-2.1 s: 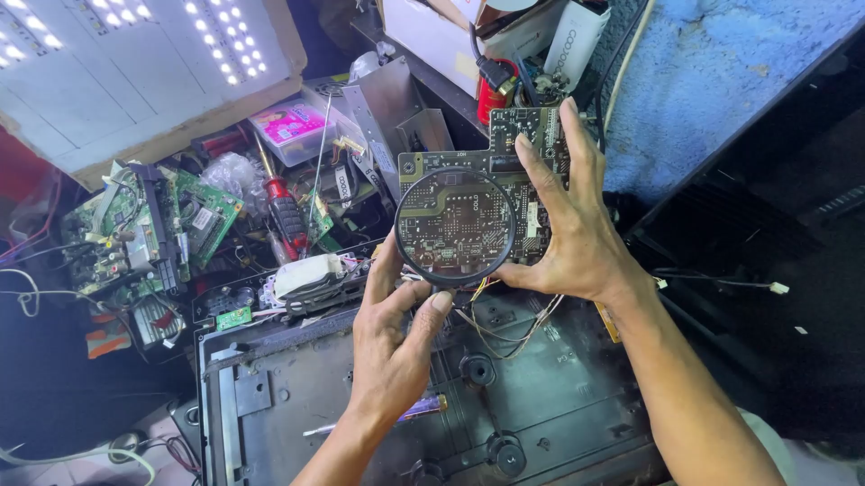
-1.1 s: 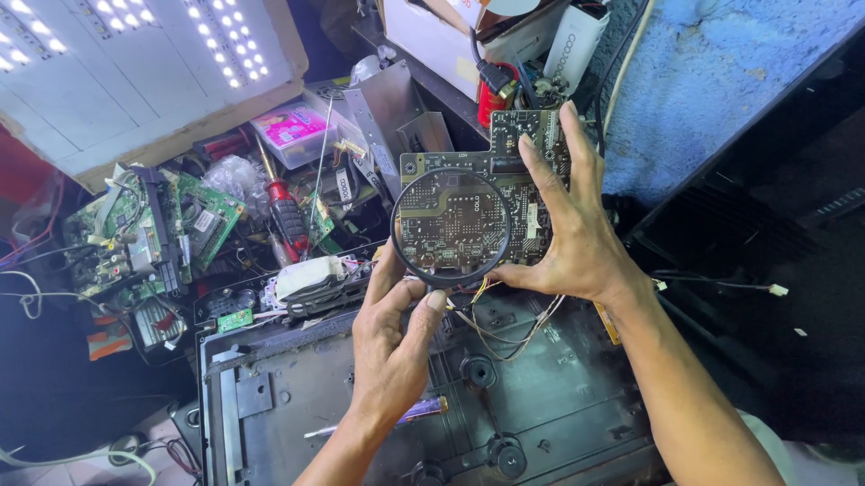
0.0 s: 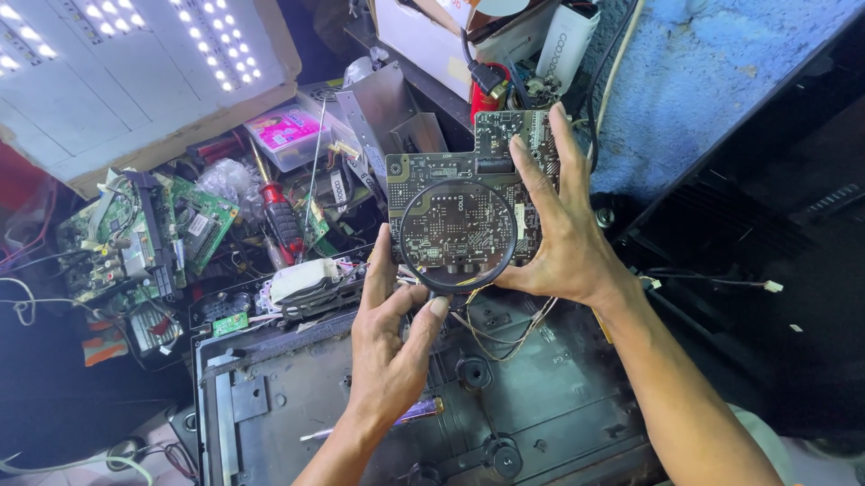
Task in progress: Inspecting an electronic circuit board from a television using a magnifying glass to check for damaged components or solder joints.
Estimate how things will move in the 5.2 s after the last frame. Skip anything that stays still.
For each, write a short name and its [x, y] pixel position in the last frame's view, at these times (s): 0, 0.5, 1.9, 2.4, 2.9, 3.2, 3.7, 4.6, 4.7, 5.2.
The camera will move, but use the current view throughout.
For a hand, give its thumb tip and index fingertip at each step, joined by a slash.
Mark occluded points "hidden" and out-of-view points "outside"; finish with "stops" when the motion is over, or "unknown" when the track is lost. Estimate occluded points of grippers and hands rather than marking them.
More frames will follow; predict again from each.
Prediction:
black-rimmed magnifying glass: [458, 235] [461, 235] [449, 229] [454, 231] [462, 233] [458, 229] [435, 216] [444, 222] [437, 219] [459, 232]
brown TV circuit board with wires: [472, 207] [468, 209] [462, 211] [468, 219] [462, 229] [458, 233] [454, 235] [447, 236] [442, 236] [441, 239]
left hand: [440, 301]/[452, 299] [442, 302]/[454, 296] [435, 298]/[441, 299] [439, 299]/[441, 293] [439, 299]/[441, 292] [433, 295]/[433, 287] [427, 287]/[426, 284] [427, 290]/[427, 292] [422, 287]/[428, 283] [431, 292]/[425, 285]
right hand: [468, 276]/[518, 139] [466, 276]/[513, 144] [520, 192]/[579, 116] [526, 182]/[543, 144] [522, 187]/[533, 151] [517, 189]/[529, 151] [518, 190]/[525, 148] [522, 227]/[501, 213] [492, 251]/[475, 235] [466, 257]/[465, 251]

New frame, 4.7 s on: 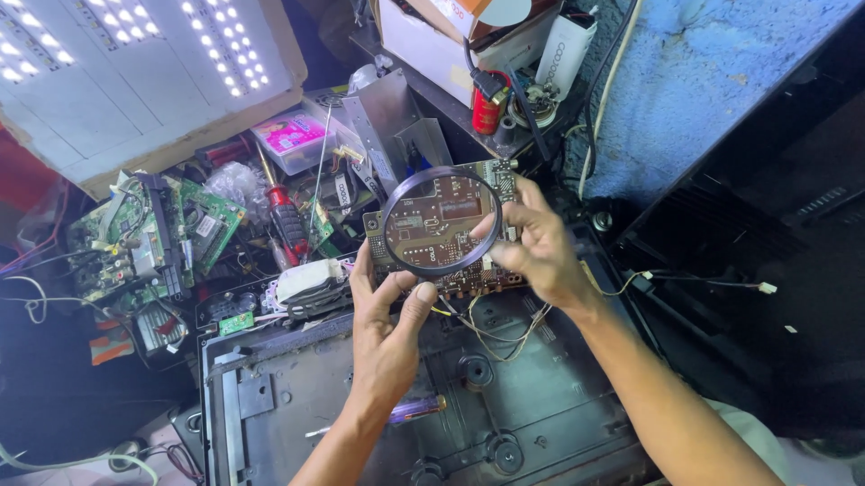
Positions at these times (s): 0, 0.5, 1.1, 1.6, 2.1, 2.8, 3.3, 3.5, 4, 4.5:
black-rimmed magnifying glass: [441, 221] [462, 234] [401, 212] [373, 228] [379, 252] [406, 226] [407, 220] [404, 205] [421, 190] [423, 244]
brown TV circuit board with wires: [446, 238] [445, 241] [439, 239] [436, 238] [434, 239] [432, 241] [430, 242] [430, 243] [431, 239] [410, 221]
left hand: [426, 287]/[432, 283] [435, 292]/[429, 285] [449, 285]/[440, 287] [450, 259]/[454, 262] [455, 295]/[399, 237] [422, 315]/[400, 236] [422, 308]/[398, 224] [417, 307]/[398, 220] [423, 310]/[382, 215] [407, 305]/[347, 211]
right hand: [494, 253]/[477, 237] [469, 257]/[468, 253] [456, 314]/[457, 255] [451, 277]/[461, 264] [469, 242]/[464, 247] [492, 227]/[479, 240] [493, 224]/[480, 241] [497, 219]/[483, 236] [511, 217]/[490, 221] [524, 210]/[507, 213]

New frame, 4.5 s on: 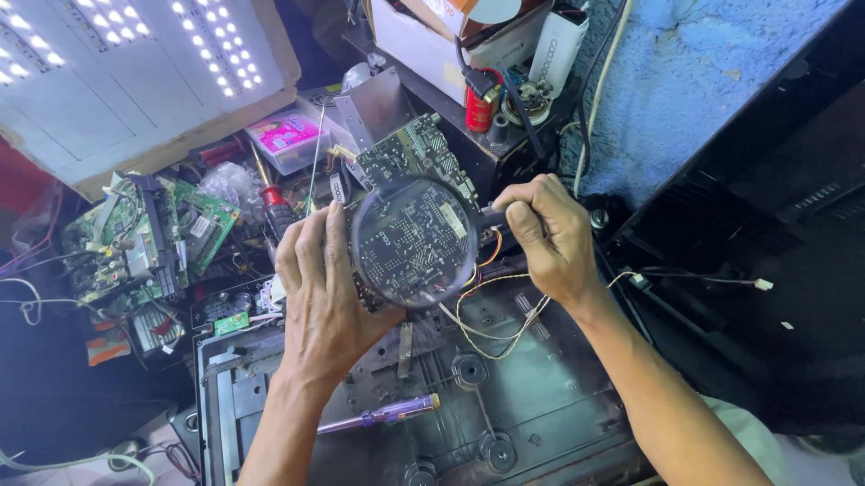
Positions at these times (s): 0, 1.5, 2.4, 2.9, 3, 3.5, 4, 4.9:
black-rimmed magnifying glass: [414, 243] [356, 248] [397, 246] [394, 261] [395, 263] [393, 265] [395, 270] [404, 266]
left hand: [400, 304]/[337, 210] [401, 293]/[321, 214] [396, 302]/[323, 213] [407, 294]/[323, 212] [411, 295]/[325, 211] [408, 297]/[324, 212] [410, 289]/[324, 206] [403, 286]/[315, 206]
right hand: [514, 207]/[498, 211] [427, 314]/[415, 304] [448, 337]/[443, 318] [452, 347]/[429, 319] [454, 347]/[425, 313] [455, 349]/[431, 320] [452, 348]/[442, 328] [466, 347]/[449, 325]

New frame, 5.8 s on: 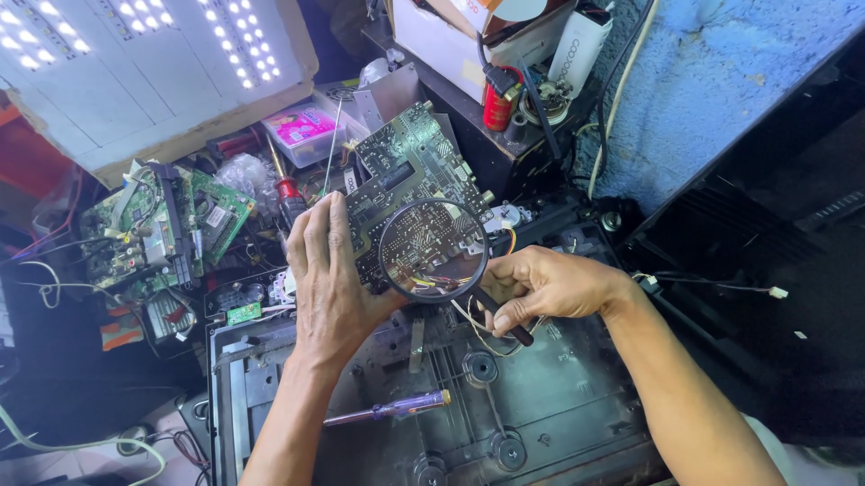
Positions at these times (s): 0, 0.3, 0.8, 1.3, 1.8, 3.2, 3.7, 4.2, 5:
black-rimmed magnifying glass: [432, 251] [430, 254] [428, 257] [431, 252] [439, 246] [457, 230] [457, 229] [460, 218] [457, 207]
right hand: [494, 328]/[471, 305] [490, 332]/[474, 312] [488, 333]/[469, 311] [493, 329]/[474, 309] [497, 321]/[483, 307] [511, 308]/[498, 290] [512, 307]/[494, 286] [509, 301]/[500, 285] [504, 296]/[490, 272]

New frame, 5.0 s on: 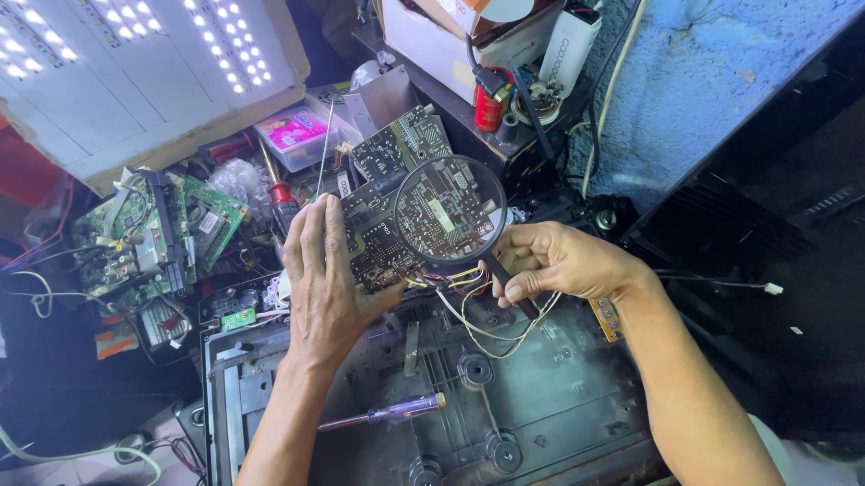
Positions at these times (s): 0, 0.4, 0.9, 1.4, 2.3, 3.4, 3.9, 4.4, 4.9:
black-rimmed magnifying glass: [450, 209] [460, 203] [460, 204] [458, 199] [448, 196] [555, 133] [622, 122] [616, 111] [574, 116]
brown TV circuit board with wires: [400, 207] [404, 207] [404, 207] [408, 209] [403, 205] [426, 192] [451, 228] [470, 251] [479, 275]
left hand: [402, 282]/[333, 199] [403, 281]/[338, 199] [403, 280]/[338, 199] [402, 283]/[341, 199] [404, 281]/[333, 198] [454, 298]/[358, 216] [417, 274]/[381, 229] [386, 257]/[389, 236] [399, 263]/[381, 230]
right hand: [498, 298]/[484, 273] [499, 295]/[490, 270] [502, 296]/[490, 270] [495, 291]/[488, 269] [489, 276]/[480, 266] [499, 214]/[522, 230] [531, 191]/[532, 196] [536, 182]/[534, 187] [518, 190]/[516, 196]

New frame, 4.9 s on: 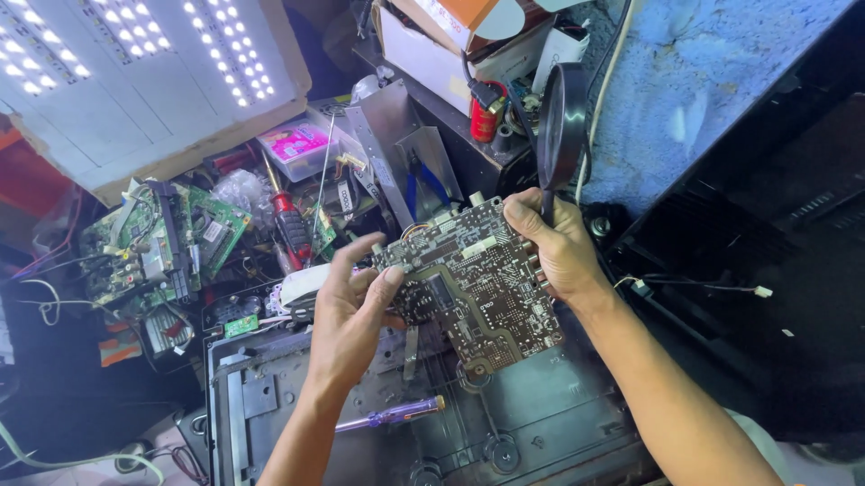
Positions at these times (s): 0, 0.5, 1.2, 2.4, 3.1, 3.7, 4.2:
black-rimmed magnifying glass: [564, 127] [544, 131] [612, 98] [606, 108] [556, 136] [429, 234] [419, 237]
brown TV circuit board with wires: [473, 281] [481, 288] [465, 237] [473, 218] [431, 201] [442, 206] [454, 210]
left hand: [394, 269]/[378, 238] [398, 276]/[412, 268] [382, 268]/[388, 256] [434, 296]/[438, 263] [400, 272]/[405, 248] [400, 275]/[408, 255] [407, 279]/[417, 264]
right hand: [510, 198]/[508, 204] [504, 204]/[503, 215] [592, 175]/[555, 177] [574, 181]/[552, 189] [547, 203]/[516, 204] [493, 223]/[488, 211] [490, 227]/[475, 216]

